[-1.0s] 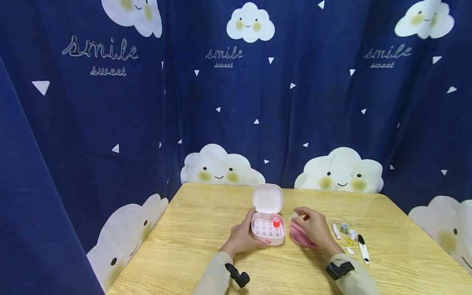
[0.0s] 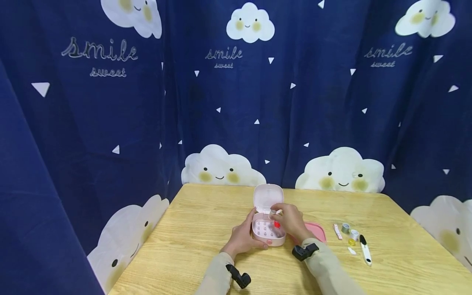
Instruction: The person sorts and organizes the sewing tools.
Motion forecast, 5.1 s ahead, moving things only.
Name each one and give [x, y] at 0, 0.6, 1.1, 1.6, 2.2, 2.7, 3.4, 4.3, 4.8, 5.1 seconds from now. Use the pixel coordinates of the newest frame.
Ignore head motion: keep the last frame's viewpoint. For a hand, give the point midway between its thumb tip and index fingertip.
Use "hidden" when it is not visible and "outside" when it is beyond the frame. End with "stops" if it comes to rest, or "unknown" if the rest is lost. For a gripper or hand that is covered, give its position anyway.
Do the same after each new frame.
beige thread spool: [277, 212] [273, 216] [271, 218] stops
right hand: [273, 213] [271, 220] [271, 221] [272, 221] [277, 219] [295, 210] [338, 212] [355, 230] [355, 231] [358, 228]

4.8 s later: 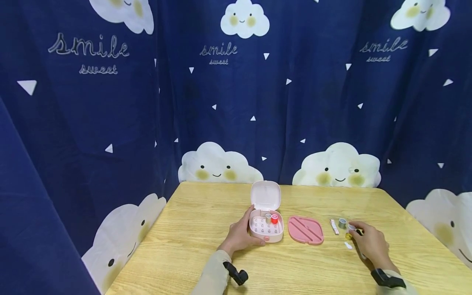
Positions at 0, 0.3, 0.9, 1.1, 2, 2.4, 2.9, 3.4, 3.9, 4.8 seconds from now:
white thread spool: [351, 227] [353, 225] [345, 220] [342, 218] [307, 208] [288, 208] [269, 209] [264, 213] [263, 215] [262, 216]
right hand: [351, 226] [354, 223] [347, 217] [344, 216] [309, 206] [290, 206] [272, 210] [264, 213] stops

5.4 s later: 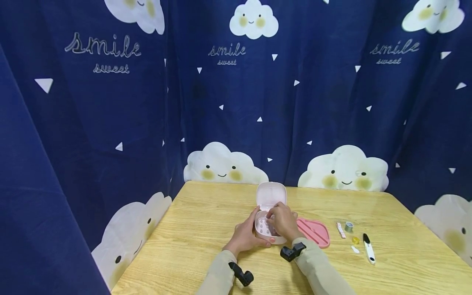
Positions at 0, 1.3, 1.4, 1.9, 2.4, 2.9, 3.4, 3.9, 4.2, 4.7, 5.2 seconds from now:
gray-green thread spool: [349, 227] [349, 227] [349, 227] [349, 227] [349, 227] [349, 223] [350, 223] [350, 222] [348, 221] [339, 213] [321, 207]
right hand: [269, 220] [293, 208] [297, 207] [319, 206] [344, 213] [348, 223] [349, 223] [348, 221] [348, 219] [340, 210] [322, 204]

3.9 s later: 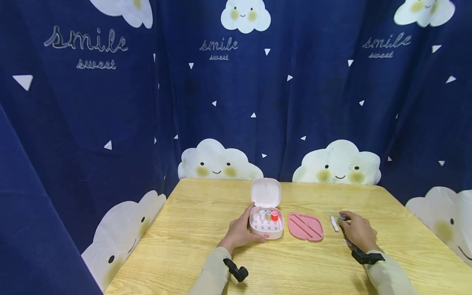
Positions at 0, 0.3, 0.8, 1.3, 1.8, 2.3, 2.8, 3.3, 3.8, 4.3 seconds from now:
gray-green thread spool: [343, 216] [341, 216] [332, 208] [314, 203] [296, 201] [279, 202] [265, 206] [259, 210] stops
right hand: [342, 216] [342, 214] [334, 205] [316, 200] [298, 200] [280, 201] [265, 207] [259, 210] [257, 214] [257, 215]

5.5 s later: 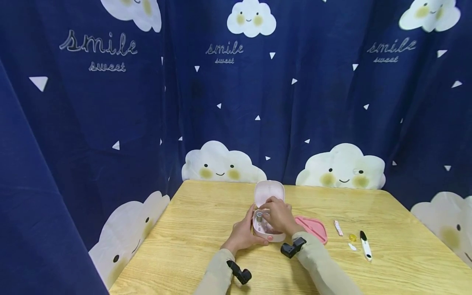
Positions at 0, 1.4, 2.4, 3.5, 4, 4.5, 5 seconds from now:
right hand: [262, 213] [299, 209] [308, 231] [308, 224] stops

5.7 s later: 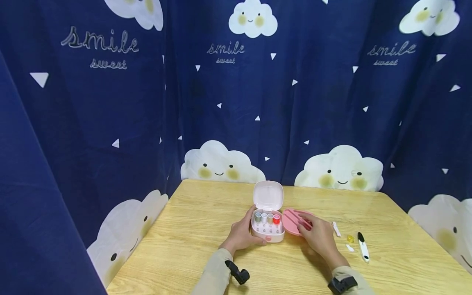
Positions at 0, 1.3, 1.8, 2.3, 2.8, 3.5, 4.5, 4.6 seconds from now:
pink insert tray: [299, 223] [272, 221] [268, 221] stops
right hand: [300, 219] [273, 218] [269, 219] stops

